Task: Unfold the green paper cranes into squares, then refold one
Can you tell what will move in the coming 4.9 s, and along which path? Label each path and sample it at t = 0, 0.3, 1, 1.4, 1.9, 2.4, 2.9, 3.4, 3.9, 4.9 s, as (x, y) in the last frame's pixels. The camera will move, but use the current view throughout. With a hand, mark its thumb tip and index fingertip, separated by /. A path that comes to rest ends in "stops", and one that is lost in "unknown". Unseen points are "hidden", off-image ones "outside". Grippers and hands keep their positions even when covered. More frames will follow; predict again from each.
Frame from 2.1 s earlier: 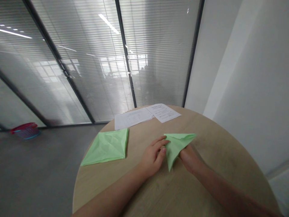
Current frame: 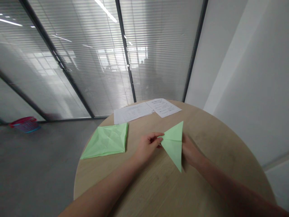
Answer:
folded green origami paper: (174, 143) (172, 139) (174, 142) (175, 141) (175, 142) (174, 143) (164, 141) (166, 145) (169, 139) (167, 143)
left hand: (164, 138)/(164, 135) (161, 136)/(161, 133) (161, 140)/(166, 135) (160, 140)/(165, 134) (161, 141)/(165, 136) (159, 137)/(162, 137) (155, 131)/(155, 132) (160, 135)/(160, 133) (159, 133)/(160, 130) (160, 134)/(165, 140)
right hand: (169, 138)/(168, 134) (176, 139)/(182, 139) (176, 138)/(174, 143) (179, 141)/(179, 143) (174, 137)/(177, 144) (180, 126)/(178, 138) (176, 128)/(167, 131) (169, 141)/(166, 137) (174, 135)/(169, 134) (170, 138)/(166, 139)

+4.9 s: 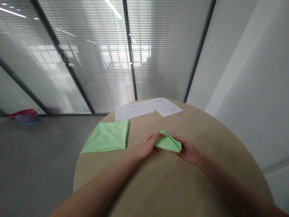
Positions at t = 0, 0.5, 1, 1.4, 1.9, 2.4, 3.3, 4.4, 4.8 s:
folded green origami paper: (168, 142) (167, 145) (167, 145) (165, 150) (165, 148) (167, 150) (166, 146) (161, 145) (160, 145)
left hand: (161, 133)/(166, 139) (158, 141)/(160, 133) (158, 140)/(159, 135) (162, 138)/(162, 138) (163, 138)/(164, 144) (166, 143)/(164, 147) (165, 139)/(165, 142) (160, 135)/(159, 137) (158, 134)/(156, 140)
right hand: (171, 138)/(167, 139) (169, 142)/(168, 132) (172, 139)/(168, 135) (170, 142)/(165, 138) (170, 141)/(168, 137) (170, 142)/(175, 144) (169, 142)/(167, 134) (167, 147)/(165, 146) (168, 148)/(164, 146)

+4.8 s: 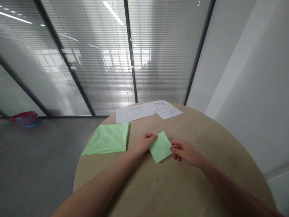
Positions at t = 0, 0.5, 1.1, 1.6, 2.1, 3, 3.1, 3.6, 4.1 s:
folded green origami paper: (161, 147) (165, 156) (172, 140) (173, 144) (171, 145) (168, 152) (168, 152) (170, 155) (170, 155)
left hand: (159, 136)/(157, 142) (165, 144)/(164, 148) (160, 141)/(165, 138) (164, 152)/(170, 148) (166, 144)/(165, 143) (160, 146)/(160, 140) (160, 147)/(161, 145) (165, 152)/(165, 153) (169, 161)/(165, 151)
right hand: (168, 150)/(165, 149) (166, 151)/(165, 152) (174, 136)/(171, 135) (171, 140)/(170, 138) (170, 143)/(166, 140) (169, 145)/(173, 149) (170, 145)/(173, 149) (172, 151)/(170, 151) (172, 158)/(170, 152)

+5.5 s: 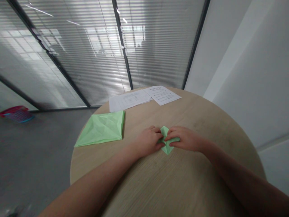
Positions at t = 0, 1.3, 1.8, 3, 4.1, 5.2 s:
left hand: (163, 145)/(162, 142) (163, 146)/(162, 142) (167, 148)/(161, 140) (160, 139)/(156, 133) (161, 131)/(160, 130) (159, 133)/(161, 127)
right hand: (169, 145)/(165, 143) (166, 143)/(167, 147) (167, 143)/(168, 147) (168, 140)/(163, 131) (166, 131)/(165, 127) (168, 130)/(164, 130)

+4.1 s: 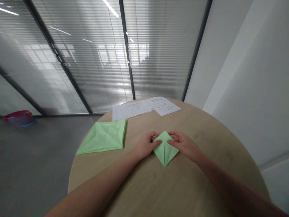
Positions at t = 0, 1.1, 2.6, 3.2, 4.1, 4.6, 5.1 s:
folded green origami paper: (165, 148) (165, 147) (166, 150) (166, 149) (164, 154) (165, 151) (163, 148)
left hand: (162, 141)/(161, 140) (160, 143)/(162, 137) (160, 138)/(157, 145) (158, 138)/(156, 143) (164, 142)/(159, 149) (161, 137)/(155, 146) (158, 134)/(153, 143)
right hand: (167, 141)/(166, 137) (169, 140)/(165, 141) (169, 141)/(168, 147) (170, 140)/(169, 146) (165, 143)/(171, 151) (167, 141)/(171, 150) (167, 142)/(163, 138)

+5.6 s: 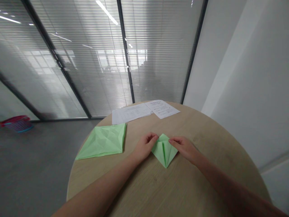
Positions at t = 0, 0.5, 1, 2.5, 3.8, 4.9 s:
folded green origami paper: (165, 150) (167, 148) (166, 148) (168, 146) (165, 141) (168, 151)
left hand: (158, 137)/(157, 141) (162, 144)/(162, 140) (162, 146)/(162, 140) (160, 152)/(166, 141) (156, 146)/(162, 134) (163, 141)/(164, 137)
right hand: (167, 141)/(166, 146) (170, 138)/(170, 145) (170, 138)/(169, 144) (172, 136)/(169, 141) (171, 140)/(167, 131) (168, 139)/(167, 141)

